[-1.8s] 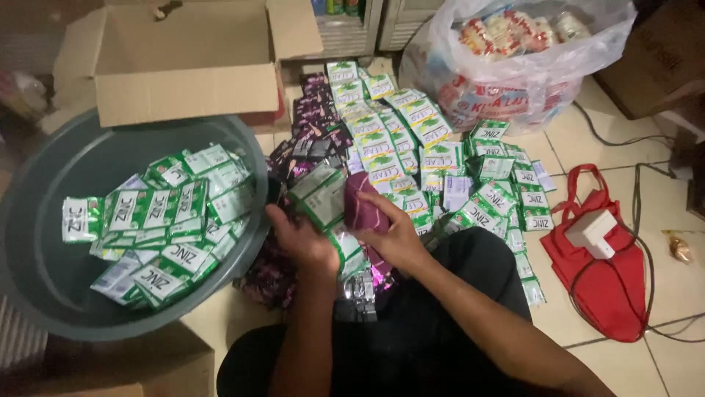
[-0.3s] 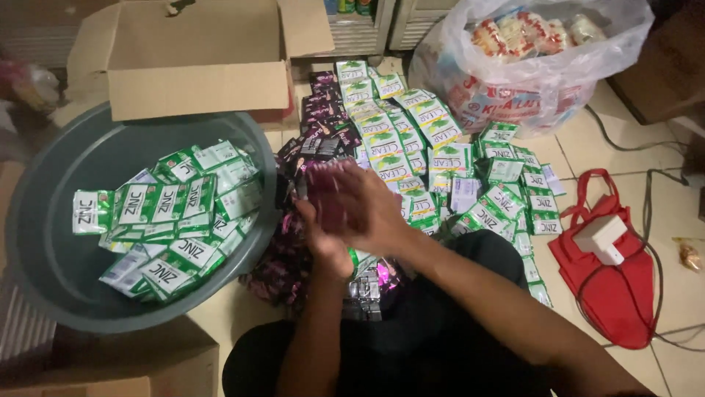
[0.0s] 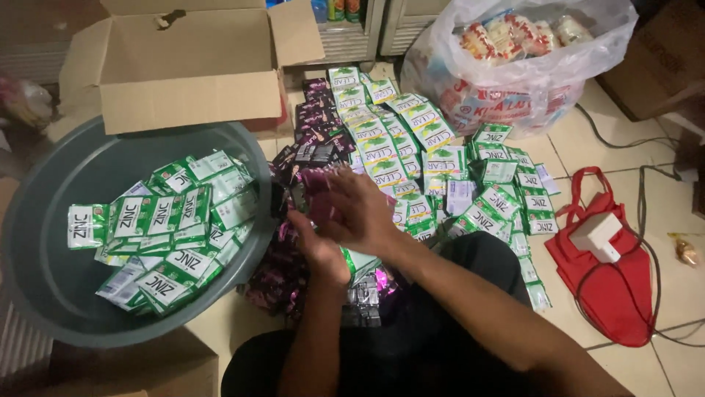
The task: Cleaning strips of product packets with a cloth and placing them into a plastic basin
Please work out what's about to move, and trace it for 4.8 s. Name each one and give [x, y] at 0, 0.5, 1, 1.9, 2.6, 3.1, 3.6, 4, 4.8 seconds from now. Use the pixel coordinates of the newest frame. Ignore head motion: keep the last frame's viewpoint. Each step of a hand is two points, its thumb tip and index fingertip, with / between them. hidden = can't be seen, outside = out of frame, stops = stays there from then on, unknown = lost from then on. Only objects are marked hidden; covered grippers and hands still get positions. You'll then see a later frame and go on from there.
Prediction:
purple striped cloth: [324, 198] [345, 202] [359, 211] [375, 185] [341, 224] [342, 221] [346, 223] [342, 204] [336, 222]
green ZINC sachet strip: [352, 256] [323, 221] [320, 210] [343, 207] [314, 194] [312, 190] [313, 190] [311, 209] [306, 190]
left hand: [297, 208]/[317, 188] [290, 215]/[308, 194] [266, 213]/[284, 197] [301, 214]/[343, 189] [290, 219]/[331, 194] [286, 218]/[334, 188] [279, 219]/[325, 191] [299, 221]/[343, 176] [269, 224]/[328, 199]
right hand: [315, 223]/[324, 205] [334, 226]/[333, 194] [349, 244]/[355, 212] [362, 193]/[371, 161] [339, 269]/[326, 227] [338, 260]/[330, 218] [341, 267]/[338, 226] [319, 227]/[319, 188] [324, 249]/[310, 223]

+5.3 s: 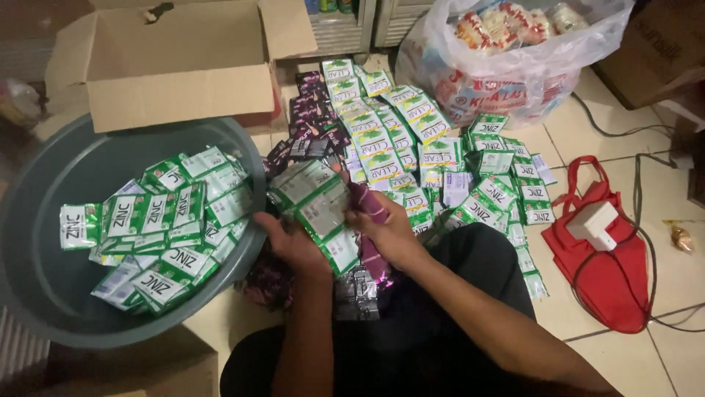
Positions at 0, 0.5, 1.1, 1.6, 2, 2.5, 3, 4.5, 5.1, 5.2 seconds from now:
purple striped cloth: [369, 215] [384, 194] [343, 213] [329, 213] [315, 195] [322, 227] [332, 184] [358, 208] [364, 174] [346, 177]
green ZINC sachet strip: [319, 210] [346, 199] [314, 179] [316, 175] [341, 260] [316, 177] [336, 235] [316, 208] [342, 213] [353, 241]
left hand: [266, 194]/[294, 187] [319, 211]/[347, 188] [278, 209]/[323, 183] [280, 212]/[319, 192] [268, 212]/[297, 210] [261, 221]/[313, 203] [275, 215]/[275, 211] [255, 214]/[287, 197] [312, 208]/[339, 187] [305, 212]/[331, 192]
right hand: [346, 218]/[350, 202] [370, 187]/[377, 177] [328, 254]/[319, 216] [304, 265]/[302, 212] [294, 227]/[304, 212] [304, 279]/[312, 243] [316, 199]/[316, 184] [334, 216]/[342, 180] [341, 178]/[357, 144] [324, 179]/[331, 150]

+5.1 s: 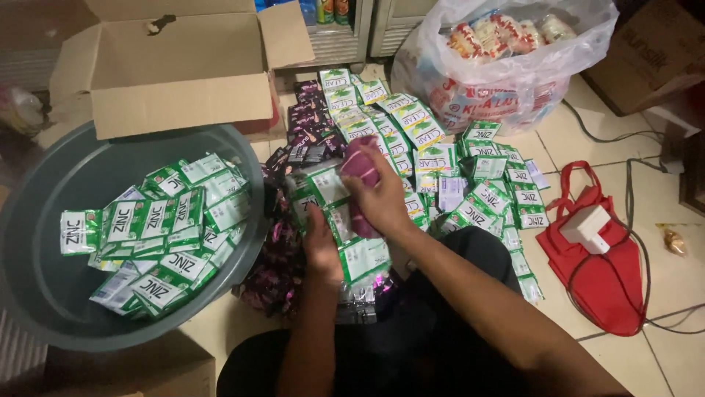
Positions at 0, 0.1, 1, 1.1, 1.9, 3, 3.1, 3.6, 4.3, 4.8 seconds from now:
purple striped cloth: [361, 176] [344, 179] [310, 222] [310, 204] [319, 226] [353, 192] [355, 184] [322, 207] [326, 217] [353, 181]
green ZINC sachet strip: [339, 215] [351, 243] [314, 180] [313, 177] [311, 183] [318, 198] [325, 199] [301, 172] [309, 175] [323, 198]
left hand: [310, 211]/[337, 190] [303, 214]/[329, 195] [262, 213]/[314, 192] [266, 212]/[301, 194] [273, 217]/[308, 208] [288, 194]/[299, 182] [303, 200]/[317, 180] [277, 206]/[306, 173] [276, 214]/[314, 202] [290, 213]/[336, 182]
right hand: [339, 181]/[354, 148] [322, 181]/[329, 152] [300, 276]/[300, 231] [301, 247]/[303, 216] [302, 273]/[304, 239] [348, 204]/[343, 174] [343, 195]/[347, 164] [305, 243]/[300, 207] [319, 246]/[328, 237] [333, 197]/[338, 170]

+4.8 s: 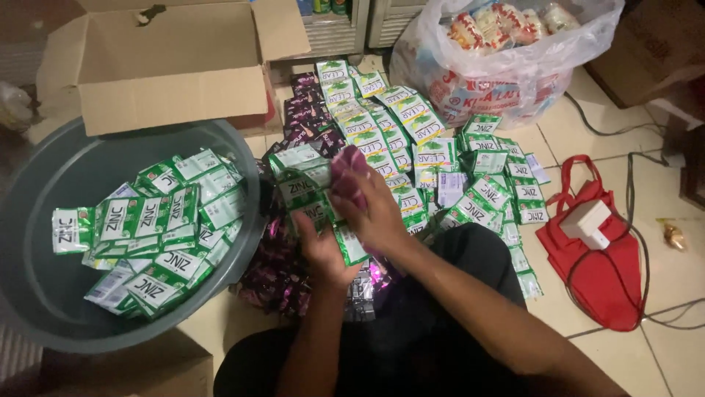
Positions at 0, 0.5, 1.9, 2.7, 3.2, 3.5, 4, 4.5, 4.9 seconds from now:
purple striped cloth: [349, 179] [364, 234] [396, 188] [366, 168] [265, 191] [190, 177] [257, 209] [445, 186] [486, 185]
green ZINC sachet strip: [317, 196] [315, 192] [353, 211] [319, 196] [170, 184] [20, 148] [162, 201] [180, 213] [180, 213]
left hand: [284, 212]/[330, 180] [306, 229]/[348, 196] [392, 243]/[375, 214] [329, 227]/[313, 212] [148, 176]/[122, 169] outside [194, 210]/[160, 206] [413, 193]/[413, 187] [431, 216]/[420, 217]
right hand: [328, 195]/[334, 168] [338, 273]/[357, 215] [386, 210]/[377, 173] [341, 191]/[346, 165] [247, 235]/[238, 185] [174, 197]/[184, 185] [251, 237]/[255, 200] [420, 193]/[432, 177] [475, 187]/[486, 183]

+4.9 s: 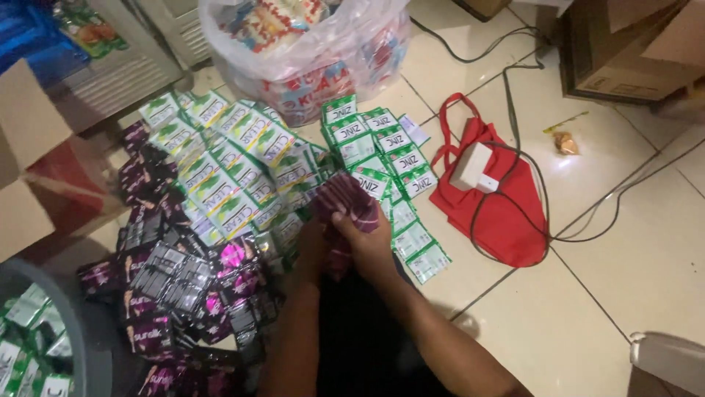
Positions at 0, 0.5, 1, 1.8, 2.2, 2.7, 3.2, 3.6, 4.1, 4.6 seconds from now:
purple striped cloth: [344, 207] [322, 222] [228, 287] [148, 355] outside [58, 378] [72, 345] [95, 337] [261, 284] [160, 348]
green ZINC sachet strip: [369, 184] [277, 247] [107, 327] outside outside outside outside outside [140, 361] [157, 315]
left hand: [335, 226]/[328, 228] [264, 235]/[257, 226] outside [159, 396]/[145, 352] outside outside outside outside [54, 371]/[94, 313] [142, 360]/[165, 307]
right hand: [329, 218]/[346, 201] [297, 234]/[318, 209] [209, 332]/[225, 278] outside/[129, 355] outside outside/[25, 365] outside/[27, 337] outside/[51, 323] [256, 313]/[255, 269] outside/[151, 349]

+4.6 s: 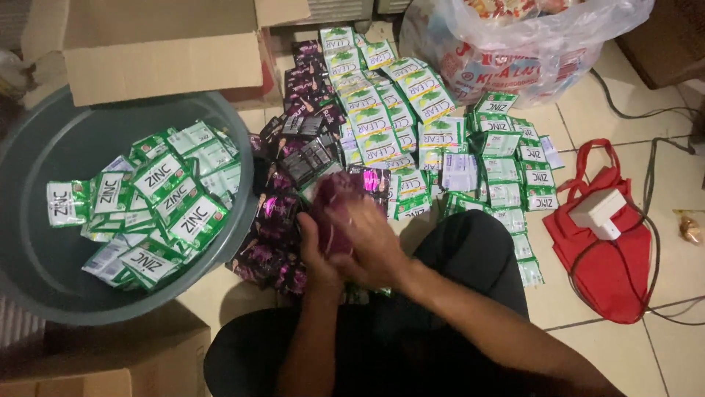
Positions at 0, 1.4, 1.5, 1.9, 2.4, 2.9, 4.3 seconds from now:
purple striped cloth: [336, 210] [346, 231] [346, 226] [341, 222] [342, 215] [352, 189] [312, 216]
green ZINC sachet strip: [322, 190] [337, 194] [331, 193] [331, 183] [321, 201] [365, 260] [385, 243]
left hand: [301, 217]/[327, 187] [296, 221]/[336, 208] [291, 208]/[338, 189] [296, 226]/[329, 201] [302, 220]/[340, 196] [324, 219]/[375, 200] [301, 219]/[323, 196]
right hand: [329, 260]/[323, 209] [340, 277]/[334, 234] [338, 265]/[331, 224] [335, 263]/[328, 221] [335, 252]/[329, 217] [336, 190]/[334, 179] [291, 256]/[291, 234]

